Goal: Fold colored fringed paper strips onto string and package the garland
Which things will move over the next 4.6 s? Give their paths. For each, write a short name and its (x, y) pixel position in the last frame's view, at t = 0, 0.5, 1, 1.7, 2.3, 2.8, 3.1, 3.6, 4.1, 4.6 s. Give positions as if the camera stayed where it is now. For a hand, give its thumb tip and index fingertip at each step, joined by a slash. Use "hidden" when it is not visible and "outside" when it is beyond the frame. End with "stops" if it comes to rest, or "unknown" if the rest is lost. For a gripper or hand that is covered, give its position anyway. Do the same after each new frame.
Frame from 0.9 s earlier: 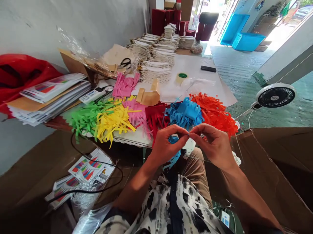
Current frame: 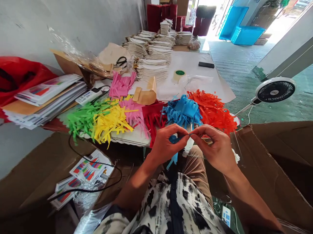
blue fringed paper strip: (173, 151) (179, 150) (202, 155) (247, 149) (218, 115) stops
left hand: (190, 137)/(189, 137) (197, 138)/(192, 136) (205, 154)/(201, 160) (215, 160)/(214, 167) (200, 151)/(200, 156) (185, 123)/(185, 126) (183, 117)/(184, 119) (177, 115)/(181, 111) (187, 105)/(196, 94) (186, 113)/(185, 114)
right hand: (191, 135)/(191, 136) (196, 135)/(194, 133) (210, 149)/(208, 151) (286, 136)/(274, 138) (207, 122)/(204, 120) (188, 114)/(188, 115) (191, 110)/(190, 111) (191, 115)/(189, 116) (230, 153)/(230, 154) (197, 127)/(198, 129)

